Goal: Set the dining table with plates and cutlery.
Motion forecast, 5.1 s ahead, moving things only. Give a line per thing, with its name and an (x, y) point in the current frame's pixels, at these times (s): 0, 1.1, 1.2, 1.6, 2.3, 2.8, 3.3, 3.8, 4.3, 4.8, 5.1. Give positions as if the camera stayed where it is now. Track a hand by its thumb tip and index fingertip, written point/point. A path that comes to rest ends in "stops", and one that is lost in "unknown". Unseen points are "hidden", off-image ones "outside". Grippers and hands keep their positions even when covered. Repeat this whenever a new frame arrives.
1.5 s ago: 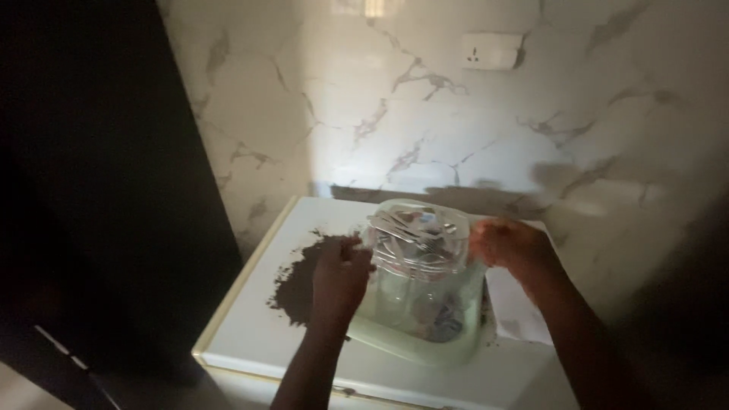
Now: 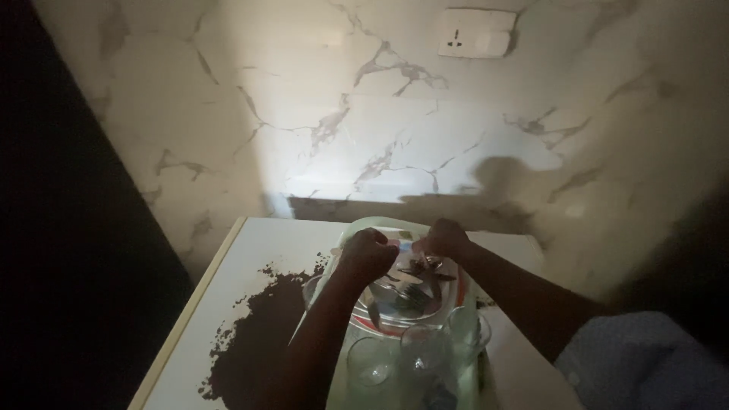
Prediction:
silver table knife: hidden (449, 208) (446, 206) (410, 218) (326, 257) (331, 253) (335, 248) (336, 240) (292, 261) outside outside
silver table knife: hidden hidden hidden hidden hidden hidden hidden (403, 216) (412, 182) (205, 368) outside
left hand: (393, 249)/(385, 250) (405, 242)/(391, 249) (405, 238)/(397, 246) (409, 221)/(421, 233) (319, 255)/(331, 250) (330, 253)/(343, 253) (339, 252)/(349, 247) (337, 243)/(350, 240) (301, 258)/(308, 259) (169, 409)/outside outside
right hand: (415, 249)/(436, 246) (479, 201)/(467, 206) (476, 203)/(469, 208) (443, 224)/(426, 222) (446, 198)/(436, 200) (409, 237)/(406, 235) (406, 249)/(416, 241) (415, 220)/(419, 221) (422, 132)/(406, 148) (173, 298)/(144, 289) outside

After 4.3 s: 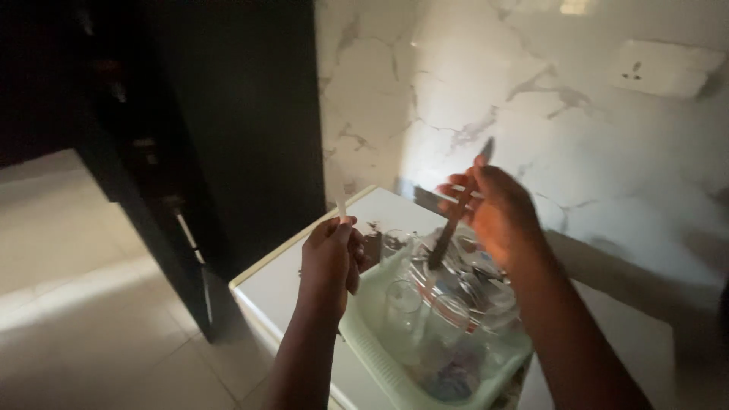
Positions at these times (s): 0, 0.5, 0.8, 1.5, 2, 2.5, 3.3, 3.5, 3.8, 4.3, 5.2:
silver table knife: (343, 220) (199, 256) (18, 296) outside hidden hidden hidden hidden hidden hidden hidden
silver table knife: (461, 205) (236, 258) (56, 288) outside hidden hidden hidden hidden hidden hidden hidden
left hand: (349, 221)/(355, 226) (230, 252)/(227, 266) (81, 287)/(63, 303) outside outside unknown
right hand: (484, 164)/(471, 176) (264, 199)/(254, 187) (123, 213)/(114, 204) outside outside unknown

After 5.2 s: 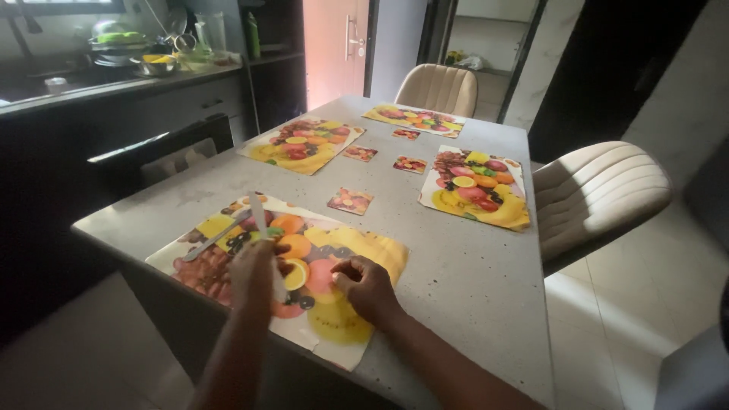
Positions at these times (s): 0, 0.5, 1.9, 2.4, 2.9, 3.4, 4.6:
silver table knife: (267, 243) (383, 231) (457, 214) (462, 221) (479, 226) hidden hidden
left hand: (268, 241)/(278, 238) (383, 236)/(387, 228) (439, 211)/(427, 201) (451, 216)/(435, 214) (463, 215)/(460, 200) outside unknown
right hand: (337, 277)/(337, 273) (420, 259)/(404, 261) (481, 223)/(480, 222) (485, 232)/(483, 229) (655, 263)/(634, 260) outside unknown

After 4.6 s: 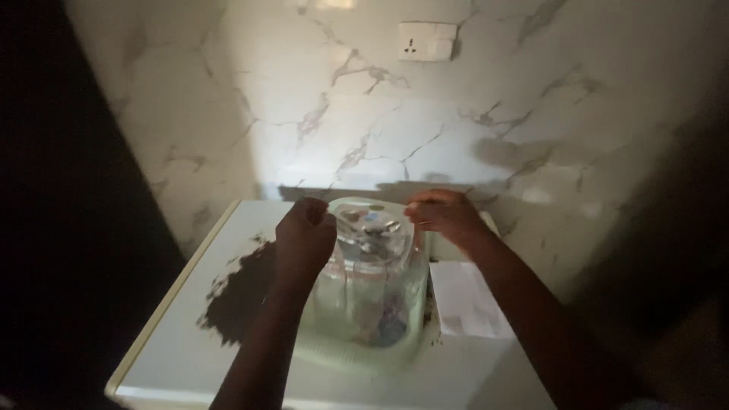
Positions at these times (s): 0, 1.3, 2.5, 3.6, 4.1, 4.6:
bunch of silver cutlery: (369, 236) (404, 247) (402, 248) (450, 199) (492, 280) (476, 282)
left hand: (329, 216)/(323, 207) (372, 195)/(370, 194) (372, 207)/(367, 205) (372, 198)/(368, 195) (392, 196)/(389, 194) (370, 192)/(368, 191)
right hand: (418, 203)/(410, 205) (401, 268)/(407, 257) (397, 262)/(399, 250) (434, 209)/(438, 214) (476, 289)/(486, 291) (458, 298)/(470, 294)

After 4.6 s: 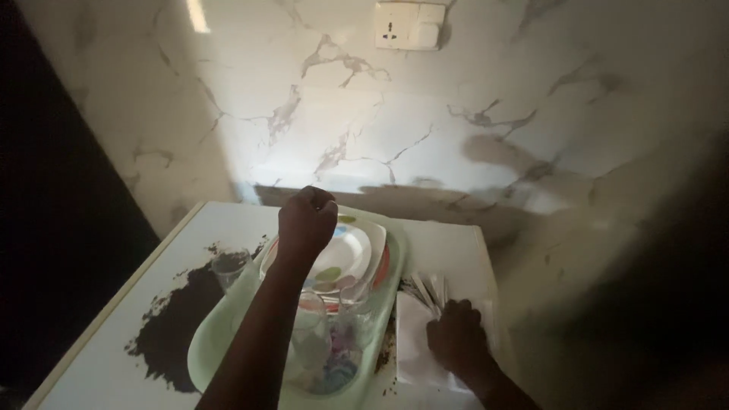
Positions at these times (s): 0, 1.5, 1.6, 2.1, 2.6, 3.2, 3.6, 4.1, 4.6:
bunch of silver cutlery: (444, 315) (510, 346) stops
small round plate with colorful spots: (336, 255) (353, 270) (354, 268) (361, 256) (371, 197) (221, 203) (241, 254) (236, 288) (239, 293)
left hand: (329, 203)/(329, 201) (337, 249)/(331, 252) (337, 247)/(330, 249) (334, 235)/(328, 238) (319, 187)/(325, 185) (163, 232)/(161, 230) (194, 291)/(197, 293) (205, 316)/(212, 321) (208, 316)/(195, 325)
right hand: (431, 326)/(447, 323) (398, 264)/(404, 258) (395, 271)/(398, 272) (402, 255)/(408, 258) (413, 181)/(409, 183) (346, 140)/(341, 144) (353, 158)/(349, 161) (366, 176)/(364, 178) (408, 193)/(410, 195)

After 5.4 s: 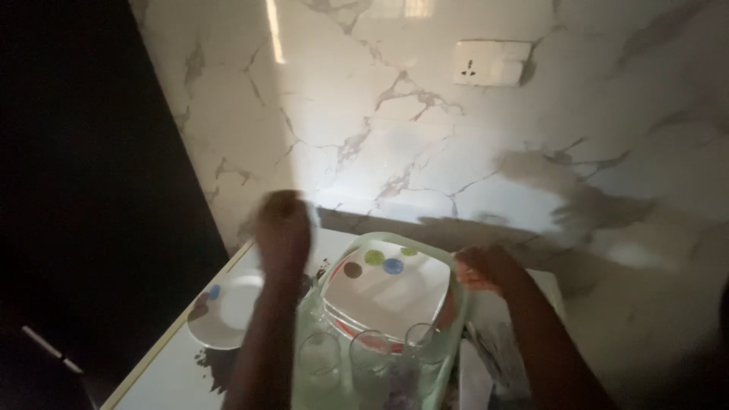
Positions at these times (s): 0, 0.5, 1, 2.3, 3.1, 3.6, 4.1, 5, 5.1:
square white plate with colored circles: (386, 286) (379, 295) (374, 298) (416, 218) (177, 291) outside hidden hidden hidden
left hand: (297, 206)/(300, 202) (366, 266)/(358, 264) (344, 280)/(329, 273) (351, 198)/(355, 199) (43, 329)/(97, 291) outside unknown
right hand: (456, 254)/(460, 262) (430, 286)/(438, 298) (418, 299)/(423, 301) (481, 221)/(471, 204) (273, 236)/(269, 208) outside unknown

